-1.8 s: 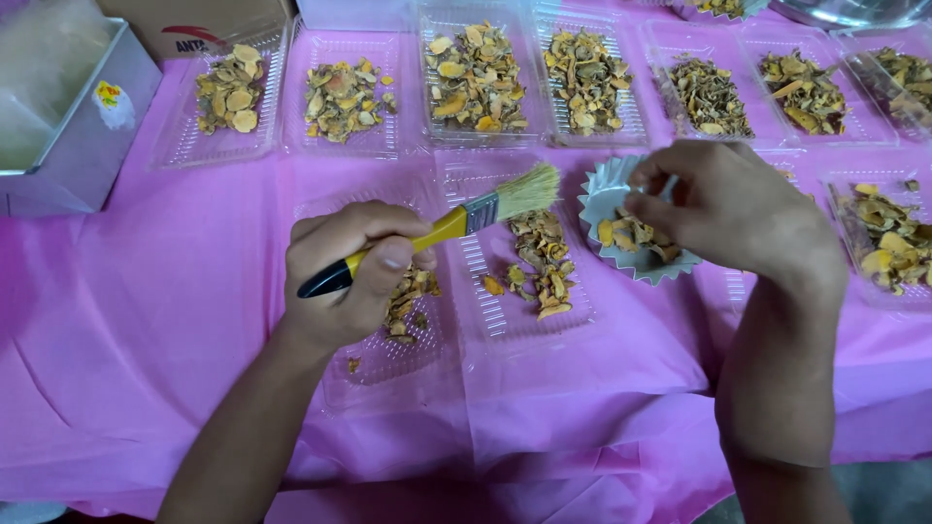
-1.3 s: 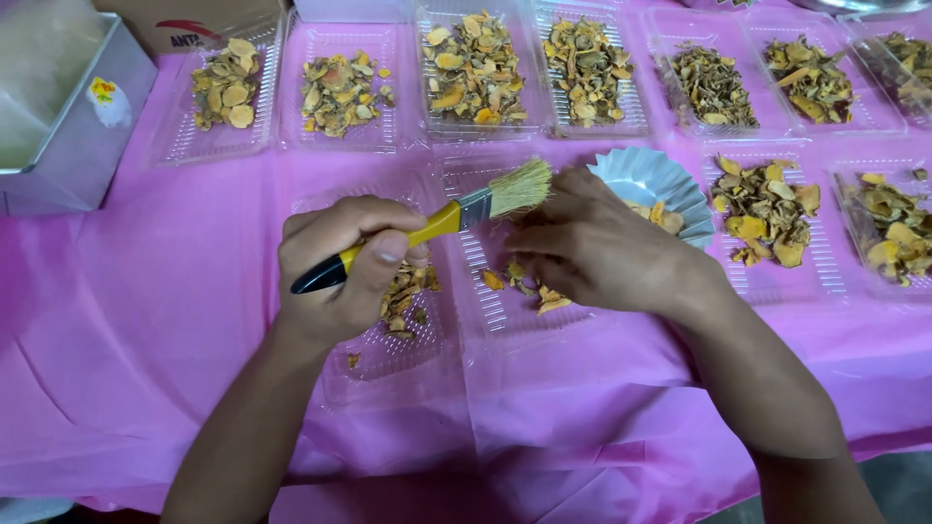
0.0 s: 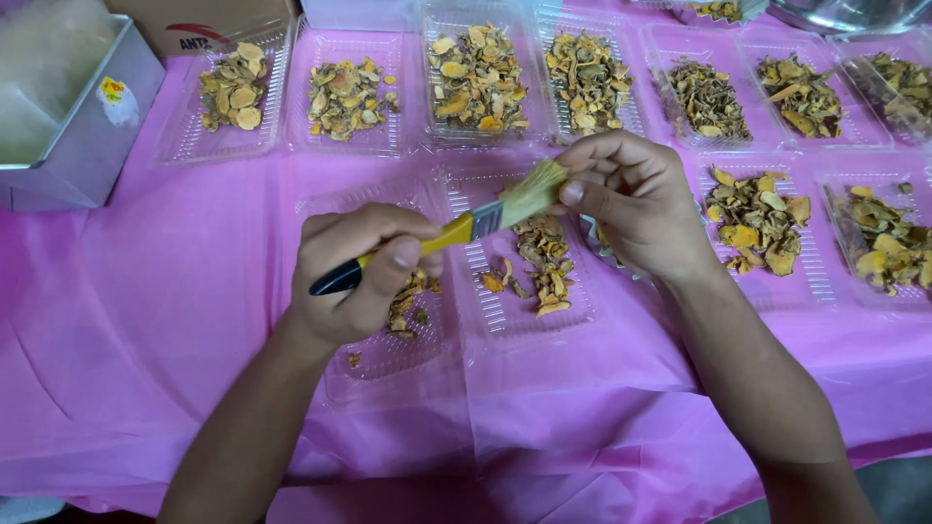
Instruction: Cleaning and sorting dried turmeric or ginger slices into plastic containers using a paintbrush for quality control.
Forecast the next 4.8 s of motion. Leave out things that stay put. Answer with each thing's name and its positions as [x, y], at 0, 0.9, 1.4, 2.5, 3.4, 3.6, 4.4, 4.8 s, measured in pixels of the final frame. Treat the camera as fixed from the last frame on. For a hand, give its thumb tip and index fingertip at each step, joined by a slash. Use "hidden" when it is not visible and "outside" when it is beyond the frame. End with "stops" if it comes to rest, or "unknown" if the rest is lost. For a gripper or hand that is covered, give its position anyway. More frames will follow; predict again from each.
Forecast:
yellow and black paintbrush: [449, 236] [442, 213] [444, 241] [432, 222] [430, 206] [457, 213] [439, 229] [432, 227]
left hand: [411, 241]/[440, 233] [394, 238]/[428, 215] [405, 240]/[432, 241] [391, 226]/[424, 216] [387, 226]/[422, 205] [434, 235]/[446, 213] [412, 240]/[426, 240] [389, 232]/[417, 225]
right hand: [561, 192]/[561, 160] [558, 185]/[554, 149] [566, 180]/[556, 146] [555, 192]/[551, 149] [554, 186]/[557, 139] [551, 192]/[559, 152] [575, 186]/[579, 143] [574, 190]/[563, 150]

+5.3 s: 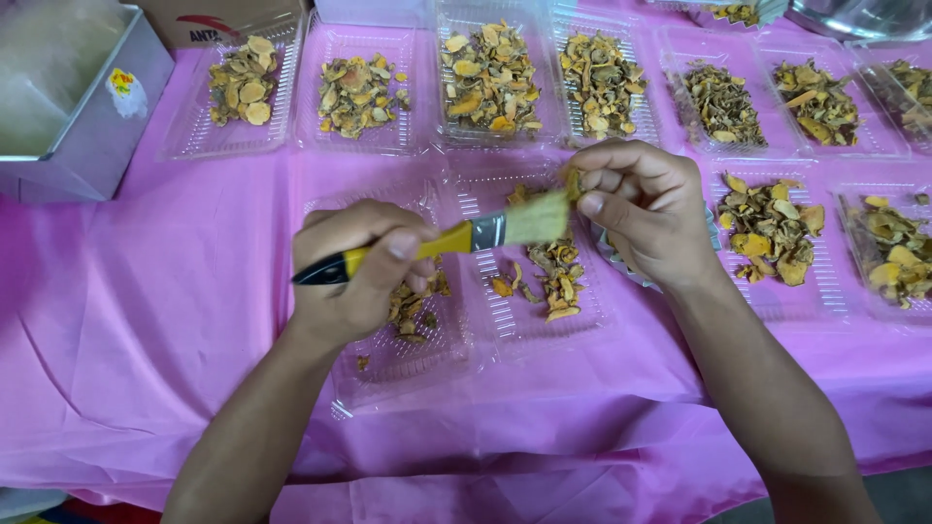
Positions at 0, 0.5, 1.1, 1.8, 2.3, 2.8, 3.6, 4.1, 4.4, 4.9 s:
yellow and black paintbrush: [446, 240] [453, 242] [469, 243] [452, 232] [454, 234] [446, 237] [457, 243] [452, 220] [455, 230] [426, 235]
round yellow-brown turmeric slice: [572, 183] [579, 186] [609, 188] hidden hidden hidden hidden hidden hidden hidden
thin brown turmeric slice: [515, 274] [515, 274] [515, 274] [514, 274] [513, 274] [550, 211] [571, 195] [565, 185] [573, 191] [586, 200]
left hand: [409, 234]/[434, 240] [424, 233]/[444, 244] [445, 264]/[461, 243] [432, 255]/[436, 233] [436, 254]/[442, 233] [418, 239]/[440, 246] [432, 237]/[448, 259] [429, 243]/[445, 232] [434, 239]/[448, 250] [373, 217]/[409, 227]
right hand: [578, 199]/[579, 161] [598, 182]/[571, 165] [615, 192]/[605, 180] [516, 287]/[500, 268] [515, 274]/[512, 262] [548, 227]/[539, 197] [572, 200]/[578, 176] [566, 191]/[578, 174] [576, 189]/[594, 163] [588, 206]/[599, 184]

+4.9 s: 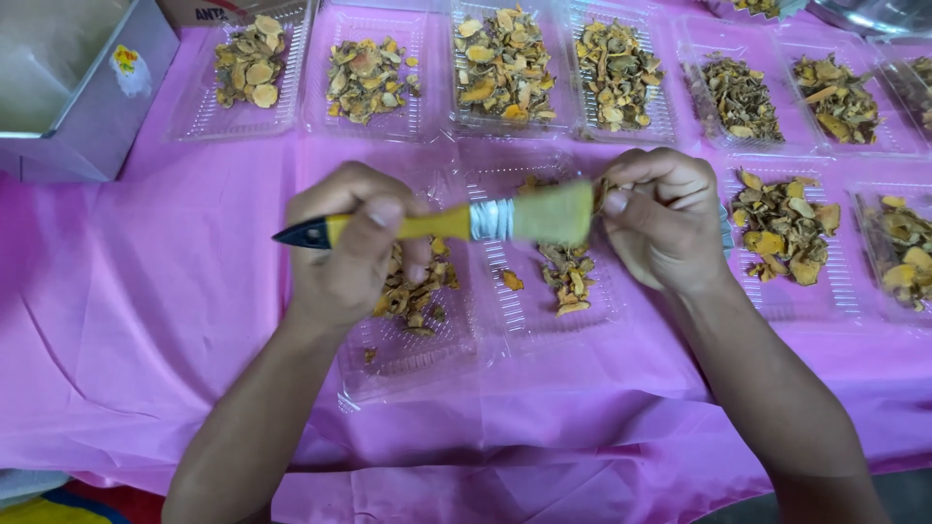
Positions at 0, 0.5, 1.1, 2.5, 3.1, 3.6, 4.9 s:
yellow and black paintbrush: [440, 224] [450, 226] [463, 217] [456, 211] [458, 224] [462, 241] [467, 229]
small orange turmeric slice: [511, 279] [511, 279] [511, 279] [580, 174] [589, 192] [593, 172] hidden
left hand: [386, 204]/[422, 216] [401, 204]/[432, 221] [427, 218]/[436, 215] [423, 233]/[438, 211] [424, 219]/[438, 217] [439, 235]/[445, 246] [445, 237]/[452, 236]
right hand: [602, 199]/[615, 177] [596, 210]/[605, 191] [622, 207]/[612, 207] [581, 181]/[582, 173] [580, 195]/[579, 179] [602, 180]/[600, 156] [582, 225]/[587, 218]

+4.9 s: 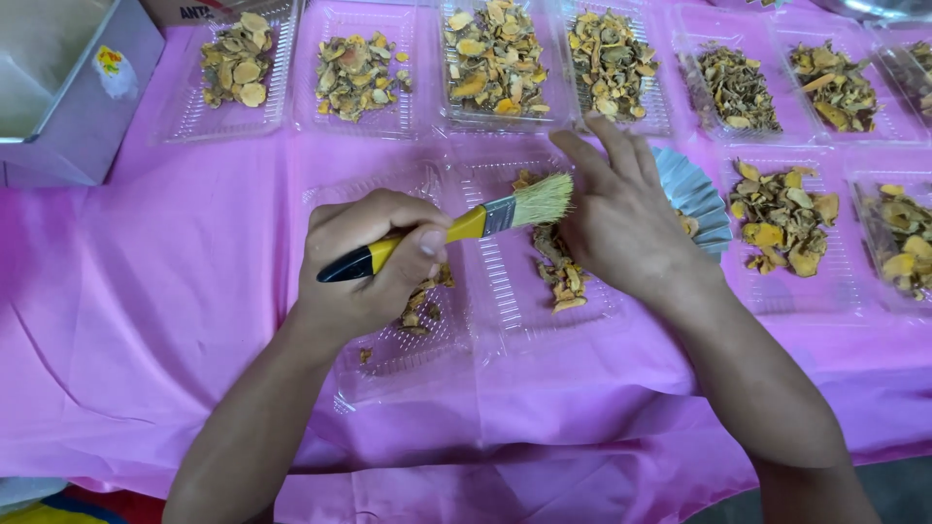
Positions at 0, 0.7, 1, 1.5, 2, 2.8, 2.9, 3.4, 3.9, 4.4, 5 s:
yellow and black paintbrush: [459, 227] [438, 221] [459, 235] [466, 221] [461, 233] [460, 231] [462, 235] [458, 229] [461, 248] [470, 232] [473, 235]
yellow-orange turmeric slice: hidden [557, 174] [568, 162] [574, 173] [565, 171] [578, 181] [569, 174] [581, 172] [571, 180] [587, 174] hidden
left hand: [436, 236]/[445, 235] [405, 207]/[422, 231] [440, 223]/[449, 241] [454, 231]/[460, 239] [444, 233]/[452, 251] [438, 224]/[450, 245] [443, 226]/[454, 247] [433, 230]/[444, 249] [444, 241]/[451, 258] [448, 240]/[460, 253] [454, 250]/[460, 242]
right hand: [578, 220]/[583, 213] [564, 198]/[553, 187] [572, 188]/[560, 177] [564, 198]/[554, 188] [565, 181]/[551, 177] [565, 190]/[548, 176] [576, 184]/[560, 168] [575, 188]/[559, 174] [577, 185]/[562, 174] [580, 186]/[567, 171] [653, 189]/[642, 195]

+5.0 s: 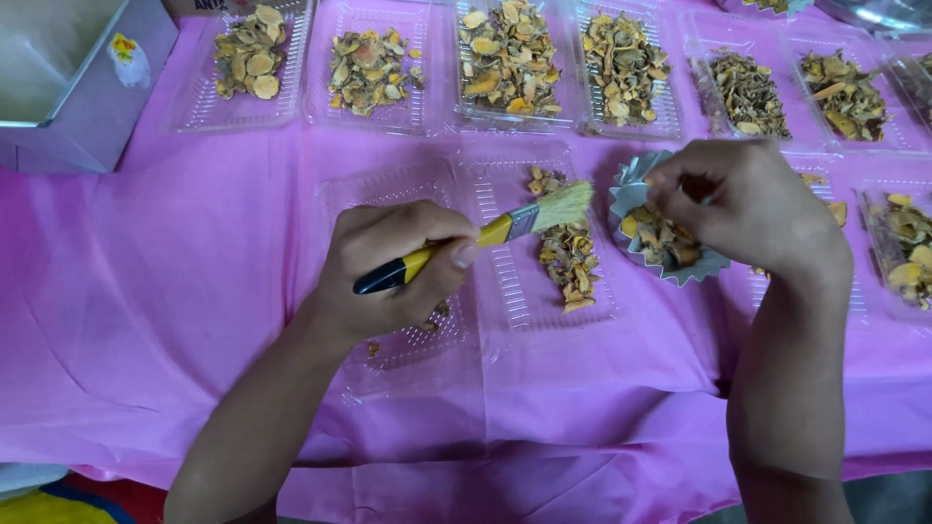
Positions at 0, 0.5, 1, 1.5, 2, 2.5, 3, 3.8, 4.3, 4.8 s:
yellow and black paintbrush: [486, 234] [478, 227] [476, 226] [476, 225] [474, 224] [471, 231] [472, 231] [467, 237] [473, 233] [476, 226]
narrow orange turmeric slice: hidden hidden hidden hidden [577, 187] [592, 184] [584, 180] [582, 237] [585, 193] [588, 196]
left hand: [467, 249]/[473, 241] [465, 237]/[466, 234] [463, 237]/[464, 234] [465, 224]/[467, 235] [461, 227]/[463, 238] [449, 231]/[455, 248] [449, 221]/[456, 246] [446, 236]/[447, 244] [457, 227]/[460, 246] [459, 230]/[464, 247]
right hand: [663, 193]/[652, 198] [577, 213]/[590, 213] [558, 224]/[590, 223] [566, 220]/[589, 225] [596, 182]/[577, 172] [593, 197]/[595, 172] [595, 184]/[588, 173] [591, 243]/[582, 241] [582, 213]/[587, 202] [578, 211]/[580, 173]

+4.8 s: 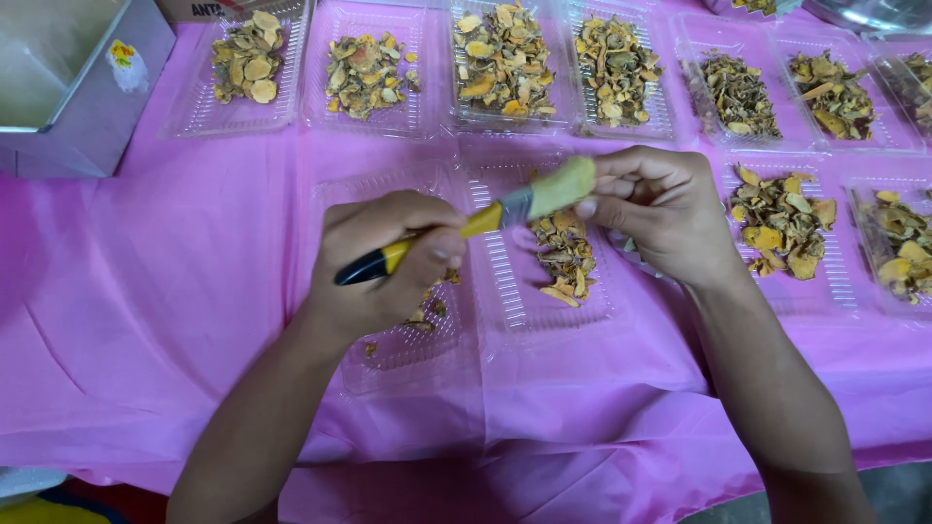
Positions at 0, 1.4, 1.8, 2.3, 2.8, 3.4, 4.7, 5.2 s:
yellow and black paintbrush: [475, 223] [469, 224] [486, 243] [461, 229] [465, 227] [461, 227] [482, 236] [462, 221]
small brown turmeric slice: hidden hidden hidden hidden hidden [548, 244] [585, 188] [577, 198]
left hand: [458, 226]/[463, 243] [442, 226]/[452, 231] [471, 240]/[475, 253] [440, 209]/[445, 242] [444, 210]/[449, 241] [439, 212]/[447, 236] [466, 233]/[465, 252] [427, 217]/[441, 232]
right hand: [574, 209]/[575, 173] [576, 206]/[573, 168] [581, 190]/[583, 179] [576, 254]/[572, 239] [558, 298]/[554, 289] [565, 249]/[556, 245] [590, 200]/[592, 179] [580, 203]/[582, 191]

